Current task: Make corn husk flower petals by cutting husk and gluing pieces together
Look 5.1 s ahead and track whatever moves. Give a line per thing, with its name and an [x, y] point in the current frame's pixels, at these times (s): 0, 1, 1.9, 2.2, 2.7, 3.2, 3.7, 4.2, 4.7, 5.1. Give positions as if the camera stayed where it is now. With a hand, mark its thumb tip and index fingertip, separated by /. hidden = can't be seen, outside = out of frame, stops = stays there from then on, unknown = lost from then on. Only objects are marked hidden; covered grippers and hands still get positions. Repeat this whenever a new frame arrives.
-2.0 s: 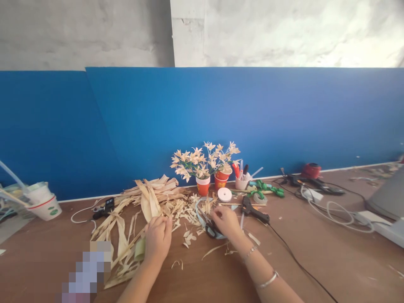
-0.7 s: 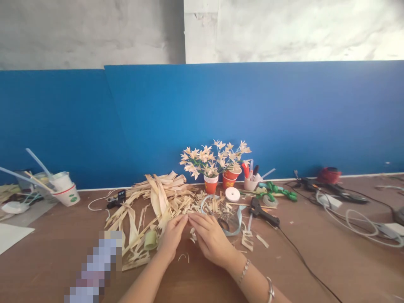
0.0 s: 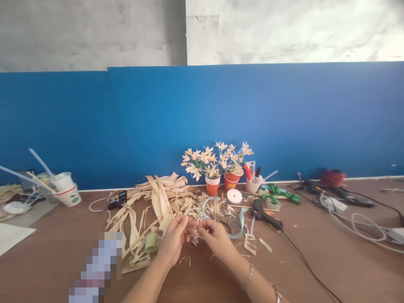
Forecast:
left hand: [188, 217]/[191, 222] [193, 224]/[190, 234] [196, 227]/[192, 230] [197, 227]/[197, 230] [198, 228]/[198, 233] [196, 230]/[197, 233] [195, 230]/[198, 233] [195, 229]/[194, 236] [196, 226]/[193, 234] [196, 226]/[193, 233]
right hand: [199, 228]/[198, 234] [195, 250]/[188, 253] [200, 236]/[195, 236] [199, 223]/[200, 229] [199, 225]/[202, 224] [201, 230]/[200, 233] [198, 226]/[200, 232] [200, 229]/[200, 233] [203, 231]/[198, 225] [205, 227]/[201, 223]

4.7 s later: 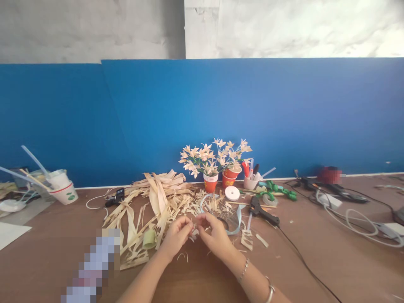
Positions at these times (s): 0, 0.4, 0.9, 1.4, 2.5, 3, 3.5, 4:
left hand: [194, 223]/[191, 230] [194, 223]/[191, 229] [193, 220]/[191, 228] [191, 218]/[191, 223] [193, 223]/[190, 228] [197, 228]/[193, 233] [198, 226]/[198, 232] [199, 229]/[199, 232]
right hand: [201, 227]/[196, 221] [203, 223]/[199, 219] [203, 221]/[201, 218] [199, 221]/[199, 221] [195, 223]/[195, 228] [202, 217]/[201, 222] [198, 220]/[199, 227] [197, 223]/[197, 231]

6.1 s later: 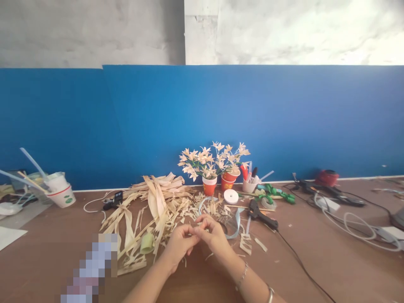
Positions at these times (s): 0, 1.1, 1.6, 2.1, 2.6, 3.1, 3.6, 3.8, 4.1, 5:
black hot glue gun: [261, 215] [261, 215] [258, 212] [254, 203] [206, 230] stops
small corn husk petal piece: [196, 231] [202, 233] [196, 227] [193, 224] [189, 221] stops
left hand: [202, 233]/[195, 239] [204, 235]/[197, 239] [197, 228]/[195, 234] [194, 224]/[193, 228] [190, 221]/[187, 226] stops
right hand: [195, 229]/[202, 235] [200, 221]/[206, 229] [265, 218]/[262, 213] [248, 206]/[247, 202] [204, 232]/[208, 236] [205, 235]/[208, 237] stops

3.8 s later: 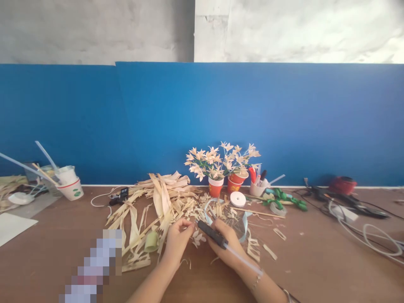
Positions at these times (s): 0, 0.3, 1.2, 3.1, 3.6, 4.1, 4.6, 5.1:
black hot glue gun: [213, 235] [214, 235] [214, 235] [262, 222] [265, 225] stops
right hand: [212, 237]/[215, 239] [212, 237]/[215, 239] [213, 238]/[215, 239] [268, 229]/[265, 221] [207, 226]/[204, 230] [200, 224]/[198, 226] [198, 219]/[197, 219] [199, 219]/[197, 220]

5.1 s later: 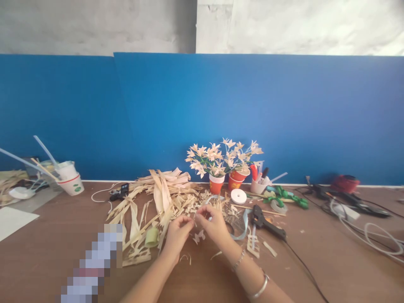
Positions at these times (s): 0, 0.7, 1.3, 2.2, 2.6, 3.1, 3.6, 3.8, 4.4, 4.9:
left hand: [195, 220]/[192, 225] [196, 219]/[192, 225] [197, 222]/[195, 222] [198, 222]/[198, 221] [198, 222]/[198, 221] [200, 223]/[200, 221] [199, 221]/[200, 227] [201, 224]/[200, 228] [200, 221]/[197, 226] [199, 221]/[197, 225]
right hand: [199, 216]/[197, 216] [198, 213]/[199, 210] [199, 211]/[200, 214] [199, 210]/[201, 216] [199, 210]/[203, 217] [199, 210]/[203, 216] [199, 211]/[202, 216] [199, 211]/[203, 216] [213, 200]/[215, 205] [268, 227]/[265, 218]

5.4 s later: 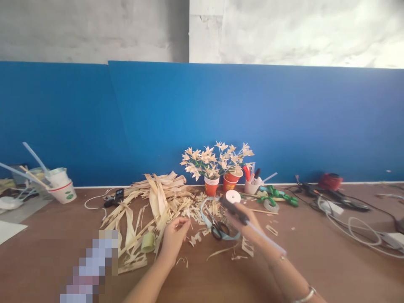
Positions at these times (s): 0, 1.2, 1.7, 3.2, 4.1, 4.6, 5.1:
black hot glue gun: [235, 212] [208, 233] [208, 234] stops
right hand: [228, 213]/[229, 214] [205, 236]/[205, 237] [205, 235]/[205, 238] [206, 236]/[206, 240] [205, 235]/[205, 240] [207, 236]/[206, 241] [207, 238]/[208, 239]

